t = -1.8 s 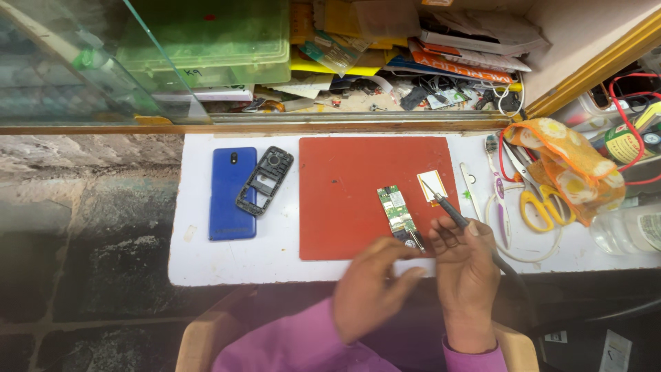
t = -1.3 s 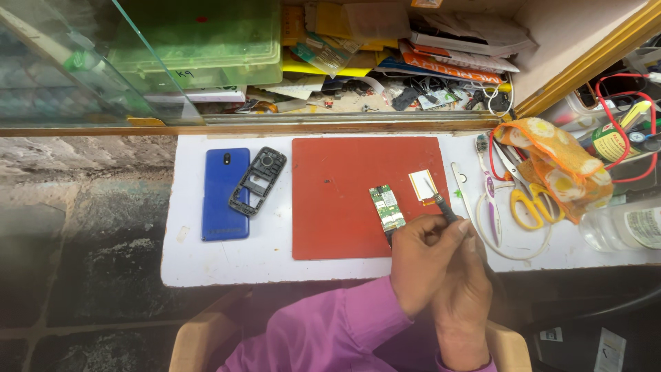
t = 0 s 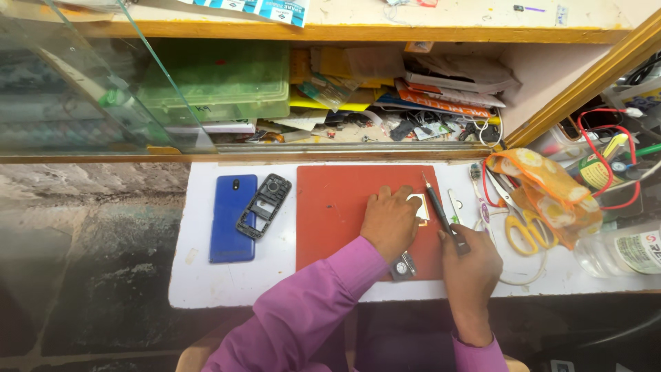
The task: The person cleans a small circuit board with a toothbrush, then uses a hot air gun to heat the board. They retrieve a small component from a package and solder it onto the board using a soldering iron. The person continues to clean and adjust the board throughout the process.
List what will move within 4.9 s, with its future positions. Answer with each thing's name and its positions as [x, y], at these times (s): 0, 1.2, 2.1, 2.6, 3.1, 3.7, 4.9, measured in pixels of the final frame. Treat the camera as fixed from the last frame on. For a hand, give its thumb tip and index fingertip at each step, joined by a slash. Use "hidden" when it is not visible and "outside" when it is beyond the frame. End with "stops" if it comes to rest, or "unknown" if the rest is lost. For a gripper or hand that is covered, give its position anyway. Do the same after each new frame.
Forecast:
black soldering iron: [440, 213] [409, 226] stops
green and white component package: hidden hidden hidden hidden hidden [184, 53] [327, 235]
left hand: [419, 223]/[414, 209] [253, 152]/[251, 143] [219, 261]/[201, 243] [209, 276]/[194, 257] [214, 277]/[201, 258] [200, 273]/[185, 252] [326, 229]/[333, 214]
right hand: [442, 233]/[454, 225] [461, 247]/[474, 239] [330, 157]/[305, 132] [158, 82]/[160, 63] [178, 94]/[167, 88] [217, 55]/[213, 37] [364, 248]/[353, 241]

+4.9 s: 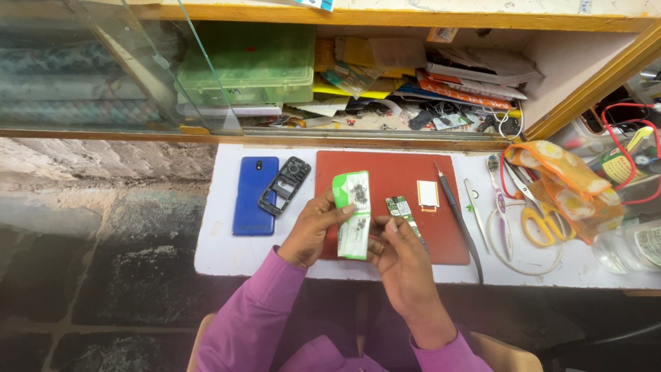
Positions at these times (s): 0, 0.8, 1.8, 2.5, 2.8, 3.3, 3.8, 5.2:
green and white component package: [352, 215] [353, 207] [340, 209] [354, 208] [355, 208] [342, 221] [343, 217] [327, 213]
left hand: [352, 208]/[359, 195] [337, 220]/[329, 191] [326, 207]/[323, 177] [331, 213]/[321, 179] [340, 227]/[343, 201] [335, 213]/[342, 206] [336, 222]/[342, 203] [332, 180]/[336, 170]
right hand: [389, 227]/[377, 221] [364, 221]/[365, 204] [342, 220]/[344, 212] [364, 215]/[378, 187] [374, 206]/[389, 186] [355, 216]/[356, 199] [345, 217]/[346, 204] [345, 196]/[344, 200]

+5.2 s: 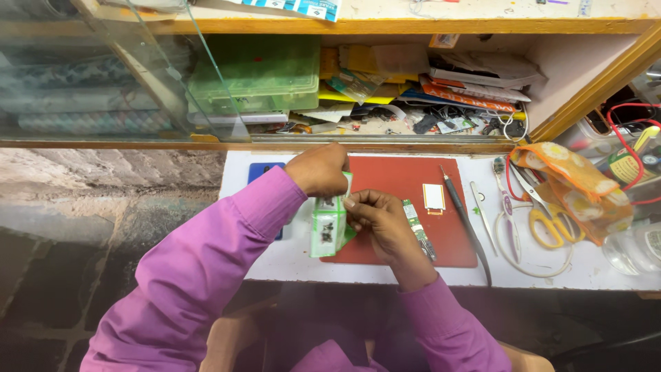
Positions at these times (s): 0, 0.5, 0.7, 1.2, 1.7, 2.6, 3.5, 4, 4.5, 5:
green and white component package: [330, 219] [325, 224] [325, 230] [323, 223] [324, 218] [295, 195] [305, 114] [288, 62] stops
tiny electronic component: hidden hidden hidden hidden hidden [382, 198] [400, 191] [399, 213] [398, 234] [397, 255]
left hand: [335, 187]/[339, 176] [345, 192]/[349, 175] [347, 191]/[350, 179] [339, 196]/[336, 183] [340, 186]/[336, 184] [297, 167]/[292, 138] [266, 121]/[271, 112] [258, 77]/[256, 61] [345, 193]/[338, 180] [391, 259]/[390, 254]
right hand: [348, 202]/[347, 206] [346, 205]/[347, 208] [348, 205]/[346, 206] [343, 201]/[342, 202] [346, 206]/[342, 197] [378, 200]/[374, 188] [400, 196]/[399, 179] [485, 249]/[489, 229] [442, 259]/[447, 237] [403, 259]/[405, 238]

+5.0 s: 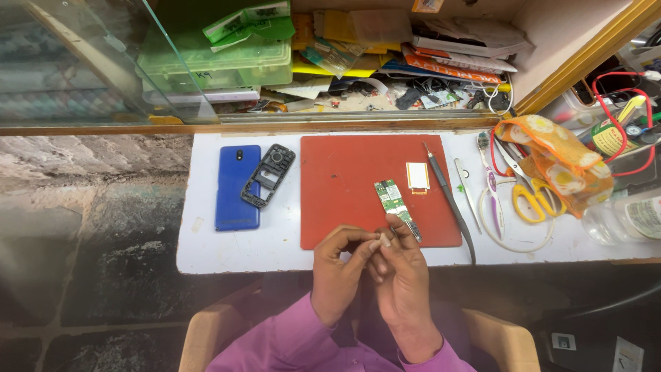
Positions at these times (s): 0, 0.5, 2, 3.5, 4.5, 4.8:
small green phone circuit board: [396, 209] [398, 210] [416, 199] [388, 202] stops
tiny electronic component: [380, 238] [355, 188] [365, 191] [378, 205] [382, 209] [378, 212]
left hand: [374, 242]/[374, 237] [354, 193]/[354, 192] [359, 192]/[361, 192] [372, 205]/[374, 208] [378, 212]/[376, 205] [375, 216]/[373, 207]
right hand: [386, 241]/[388, 219] [388, 222]/[411, 203] [411, 211]/[421, 193] [387, 214]/[383, 206] [392, 208]/[386, 208] [390, 208]/[383, 210]

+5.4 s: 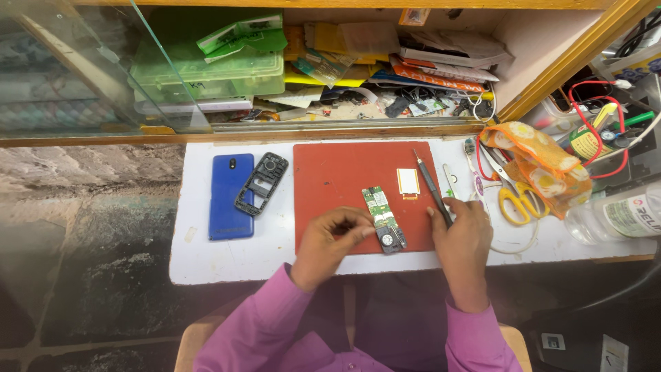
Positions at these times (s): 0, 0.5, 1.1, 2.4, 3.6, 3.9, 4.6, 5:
black soldering iron: [431, 186] [420, 206] [426, 243] [449, 232] [445, 231] [430, 226] [419, 219] [417, 218]
tiny electronic component: [373, 227] hidden hidden [362, 203] stops
left hand: [369, 231]/[370, 229] [434, 224]/[438, 223] [434, 272]/[438, 272] [360, 204]/[356, 203] stops
right hand: [435, 207]/[449, 198] [435, 252]/[438, 241] [451, 308]/[458, 265] [447, 239]/[449, 224] [441, 232]/[447, 227] [422, 223]/[424, 217] [411, 213]/[412, 211] [409, 213]/[411, 211]

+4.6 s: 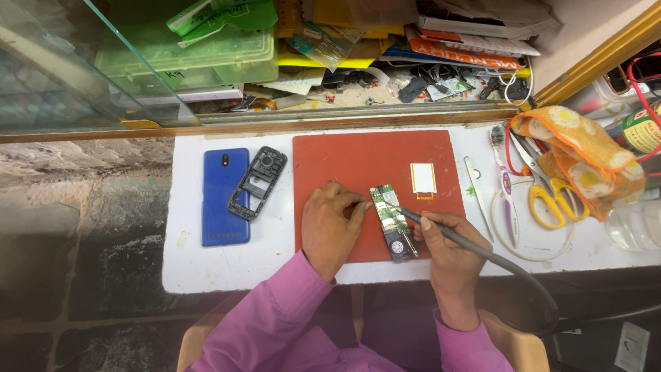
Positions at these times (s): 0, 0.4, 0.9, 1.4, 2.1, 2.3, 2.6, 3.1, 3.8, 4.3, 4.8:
black soldering iron: [436, 227] [434, 226] [427, 221] [426, 220] [424, 220] [424, 220] [425, 220] [428, 221] [432, 222] [430, 223] [425, 223]
right hand: [426, 219]/[428, 215] [424, 219]/[426, 214] [417, 215]/[419, 211] [416, 213]/[417, 209] [414, 213]/[415, 208] [414, 214]/[415, 207] [414, 215]/[415, 208] [416, 215]/[418, 211] [421, 214]/[422, 212] [417, 217]/[420, 213] [414, 217]/[417, 212]

